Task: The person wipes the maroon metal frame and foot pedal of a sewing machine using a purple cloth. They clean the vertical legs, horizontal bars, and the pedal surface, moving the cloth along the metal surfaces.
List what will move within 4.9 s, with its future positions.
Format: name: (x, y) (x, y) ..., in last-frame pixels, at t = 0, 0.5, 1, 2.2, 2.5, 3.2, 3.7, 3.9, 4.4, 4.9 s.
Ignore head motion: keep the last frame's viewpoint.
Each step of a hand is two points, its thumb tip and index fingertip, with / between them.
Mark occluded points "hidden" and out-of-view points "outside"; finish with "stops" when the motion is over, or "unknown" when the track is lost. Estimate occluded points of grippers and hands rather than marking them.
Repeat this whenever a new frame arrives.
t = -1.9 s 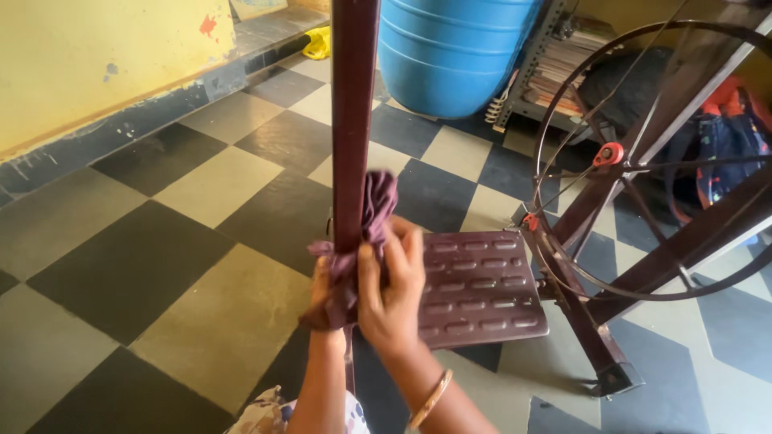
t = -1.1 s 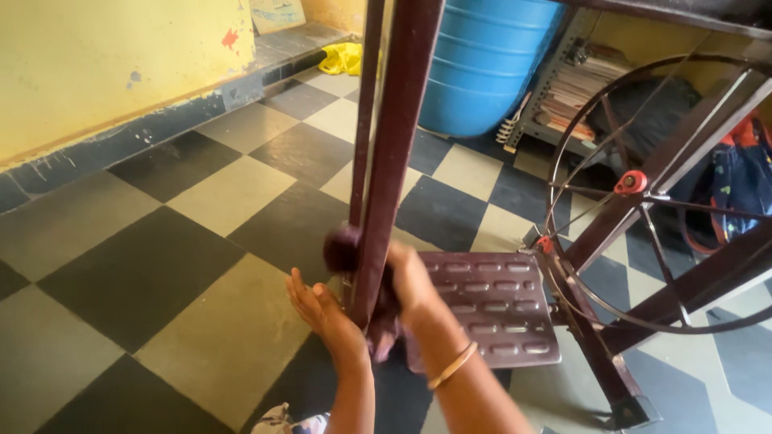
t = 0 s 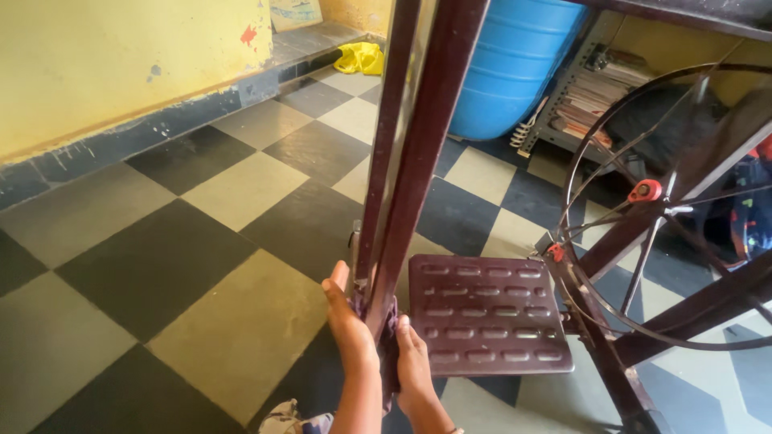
purple cloth: (386, 338) (426, 240) (395, 301) (443, 220) (411, 299) (396, 357) (403, 328) (403, 323) (294, 249) (329, 277)
left hand: (324, 281)/(344, 259) (352, 267)/(390, 262) (339, 265)/(387, 274) (313, 268)/(327, 259) (310, 269)/(327, 256) (377, 262)/(389, 270) (339, 282)/(358, 299) (353, 297)/(364, 306) (300, 258)/(307, 244) (316, 268)/(312, 230)
right hand: (404, 318)/(381, 317) (441, 252)/(443, 206) (380, 352)/(370, 311) (396, 240)/(442, 210) (376, 307)/(414, 284) (409, 380)/(402, 337) (430, 322)/(421, 294) (449, 307)/(436, 301) (483, 306)/(469, 298) (454, 241)/(493, 194)

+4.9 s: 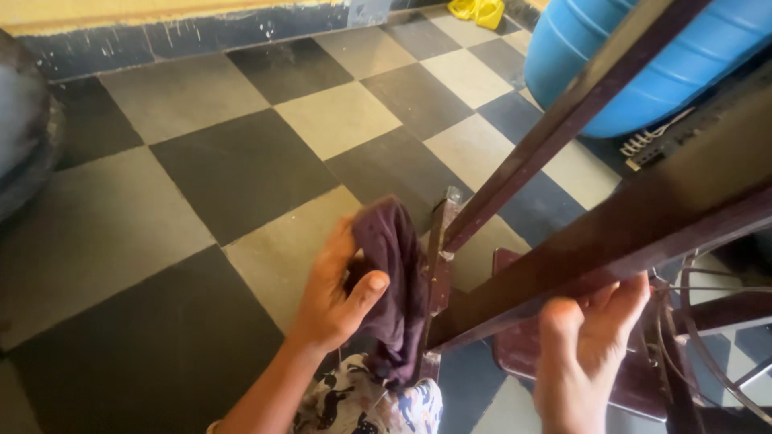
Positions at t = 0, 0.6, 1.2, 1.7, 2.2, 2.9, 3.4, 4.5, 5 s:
purple cloth: (392, 283) (432, 316) (430, 316) (426, 314) (429, 318) (423, 307) (426, 311) (425, 324) (423, 323)
left hand: (384, 273)/(385, 222) (438, 328)/(439, 309) (430, 318)/(433, 306) (423, 324)/(425, 297) (426, 327)/(426, 302) (423, 310)/(430, 299) (425, 305)/(430, 302) (424, 331)/(423, 336) (423, 322)/(429, 311)
right hand: (554, 290)/(620, 246) (552, 290)/(596, 263) (529, 318)/(525, 289) (505, 318)/(454, 337) (498, 318)/(454, 334) (487, 322)/(451, 337) stops

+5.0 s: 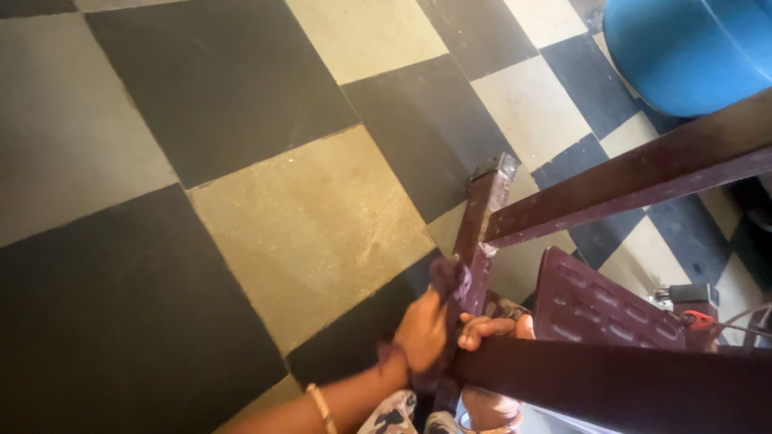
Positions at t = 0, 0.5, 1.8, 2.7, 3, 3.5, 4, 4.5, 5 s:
purple cloth: (446, 301) (438, 292) (432, 321) (428, 307) (430, 296) (417, 288) (409, 297) (416, 287) (437, 268)
left hand: (448, 302)/(455, 288) (444, 295)/(443, 293) (430, 324)/(442, 302) (441, 292)/(441, 293) (457, 264)/(462, 261) (462, 268)/(456, 259) (444, 280)/(441, 272) (445, 279)/(461, 258) (460, 279)/(463, 236)
right hand: (530, 322)/(484, 333) (526, 322)/(479, 334) (522, 323)/(477, 335) (507, 298)/(479, 308) (505, 299)/(486, 302) (511, 311)/(475, 299) outside/(632, 314) (710, 335)/(581, 327) (697, 298)/(583, 325)

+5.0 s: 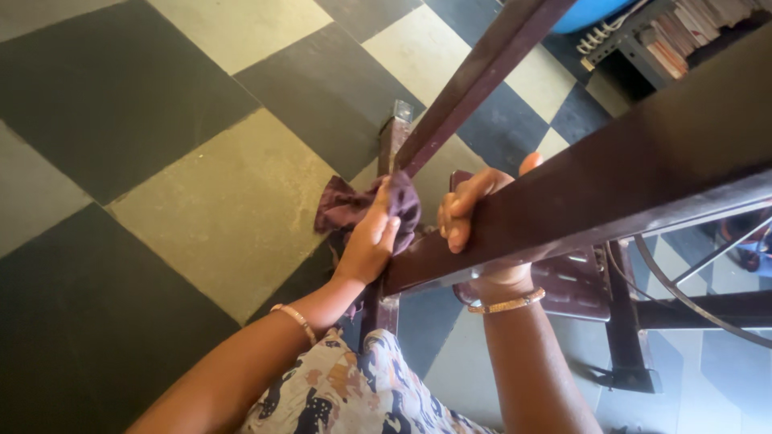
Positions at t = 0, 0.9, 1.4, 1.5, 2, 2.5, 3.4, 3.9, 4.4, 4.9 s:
purple cloth: (372, 215) (352, 217) (343, 235) (341, 233) (349, 207) (343, 200) (339, 189) (372, 117) stops
left hand: (393, 218)/(387, 181) (373, 191)/(363, 172) (381, 241)/(371, 223) (385, 213)/(376, 203) (375, 183)/(378, 175) (378, 163)/(377, 155) (377, 176)/(379, 161) (407, 118)/(422, 115) (391, 156)/(409, 144) (399, 141)/(411, 137)

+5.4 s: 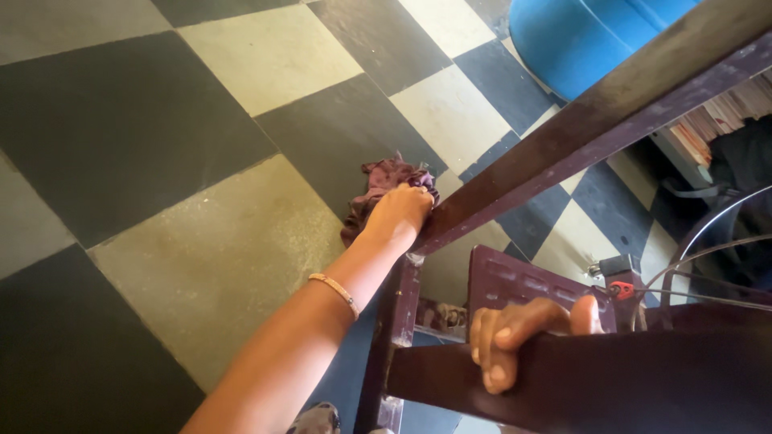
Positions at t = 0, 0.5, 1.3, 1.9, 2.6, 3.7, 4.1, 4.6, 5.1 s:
purple cloth: (388, 187) (383, 189) (389, 184) (384, 200) (397, 194) (371, 213) (395, 227) (407, 249) (437, 308)
left hand: (418, 206)/(423, 208) (407, 217)/(423, 208) (419, 201)/(432, 190) (400, 202)/(406, 197) (429, 195)/(431, 197) (379, 206)/(369, 209) (391, 197)/(385, 198) (397, 256)/(419, 242) (376, 286)/(415, 272)
right hand: (596, 300)/(515, 344) (590, 301)/(510, 340) (585, 302)/(505, 343) (585, 300)/(504, 339) (594, 306)/(513, 344) (588, 304)/(505, 343) (575, 294)/(504, 321) (457, 356)/(452, 321) outside/(572, 388)

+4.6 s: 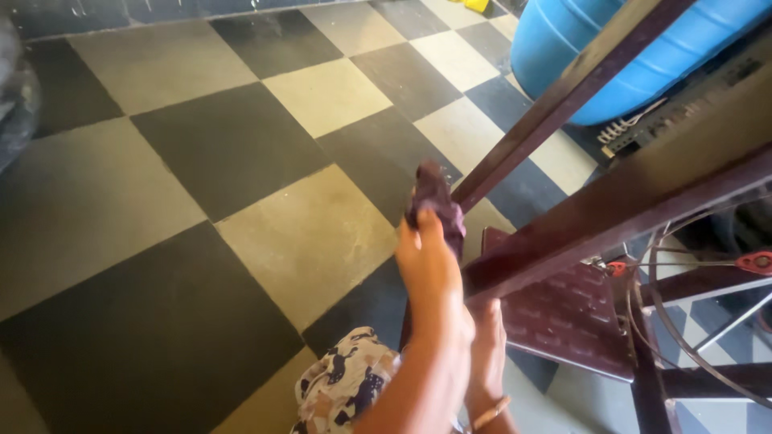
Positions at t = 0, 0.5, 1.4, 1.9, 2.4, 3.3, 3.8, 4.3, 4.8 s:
purple cloth: (434, 211) (457, 250) (620, 312) (490, 299) (611, 252) (643, 226) (603, 269) (710, 193) (759, 175)
left hand: (428, 213)/(442, 207) (415, 235)/(440, 229) (456, 240)/(492, 229) (442, 232)/(482, 222) (489, 287)/(503, 243) (471, 278)/(496, 250) (587, 130)/(626, 135) (586, 132)/(630, 153) (552, 137)/(595, 146)
right hand: (475, 307)/(471, 285) (557, 305)/(542, 275) outside/(749, 297) (483, 280)/(491, 261) (717, 179)/(726, 147) outside (679, 194)/(687, 155) outside outside

